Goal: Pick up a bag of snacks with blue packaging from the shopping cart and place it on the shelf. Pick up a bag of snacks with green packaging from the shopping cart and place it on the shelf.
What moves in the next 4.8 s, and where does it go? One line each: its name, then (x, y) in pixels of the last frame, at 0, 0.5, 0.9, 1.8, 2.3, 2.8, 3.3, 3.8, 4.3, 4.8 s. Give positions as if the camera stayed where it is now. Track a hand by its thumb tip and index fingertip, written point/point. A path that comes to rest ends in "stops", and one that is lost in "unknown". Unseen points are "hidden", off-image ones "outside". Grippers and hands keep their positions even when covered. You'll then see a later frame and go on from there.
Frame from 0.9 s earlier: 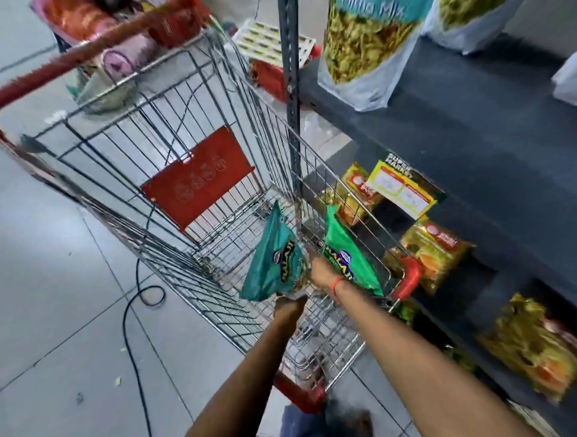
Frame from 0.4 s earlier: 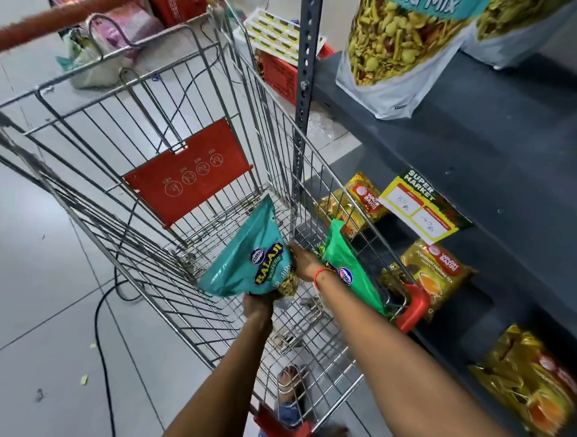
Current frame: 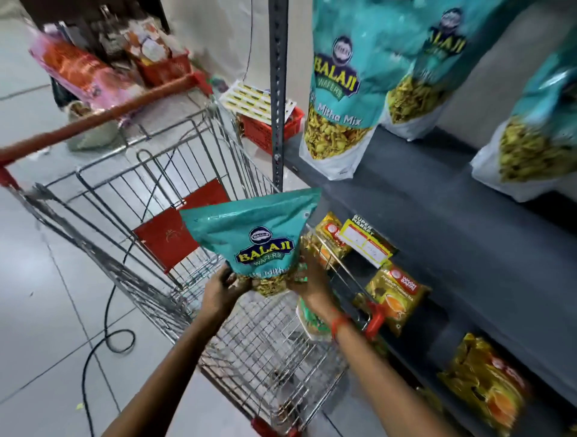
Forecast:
teal Balaji Khatta Mitha Mix bag: (261, 245) (461, 180) (510, 159) (514, 170) stops
green Balaji Ratlami Sev bag: (314, 320) (314, 320) (314, 320) (314, 320) (322, 305) (335, 278) outside outside outside outside
left hand: (262, 283)/(253, 265) (413, 220)/(410, 201) (470, 195)/(467, 176) (295, 278)/(287, 257) (300, 308)/(306, 287) (305, 291)/(310, 267) (500, 317)/(498, 264) outside outside outside
right hand: (281, 281)/(294, 253) (441, 248)/(485, 226) (491, 213)/(527, 196) (307, 308)/(304, 304) (309, 332)/(306, 330) (327, 312)/(339, 303) outside outside outside outside

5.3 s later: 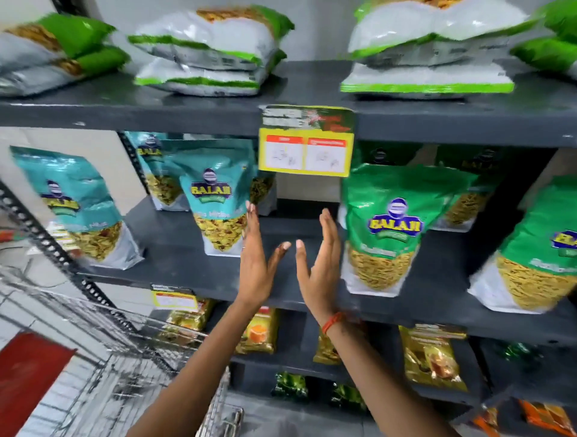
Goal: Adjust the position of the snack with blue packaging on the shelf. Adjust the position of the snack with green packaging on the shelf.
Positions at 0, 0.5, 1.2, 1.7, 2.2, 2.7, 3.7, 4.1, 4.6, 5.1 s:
teal Balaji Khatta Mitha Mix bag: (216, 198) (225, 197) (209, 211) (202, 213) stops
teal Balaji Khatta Mitha Mix bag: (79, 209) (79, 209) (79, 209) (79, 209) (99, 206) (91, 209) stops
left hand: (291, 239)/(253, 204) (213, 243)/(200, 228) (199, 258)/(189, 242) (108, 247)/(69, 248) (109, 251)/(91, 243) (192, 265)/(165, 240) (265, 253)/(242, 223) (362, 289)/(338, 251) (381, 289)/(343, 255) (501, 287)/(469, 241)
right hand: (301, 240)/(323, 215) (227, 248)/(249, 223) (203, 262)/(241, 237) (128, 246)/(138, 226) (128, 256)/(142, 235) (181, 251)/(215, 232) (269, 248)/(289, 220) (382, 277)/(423, 252) (384, 284)/(411, 254) (531, 276)/(566, 269)

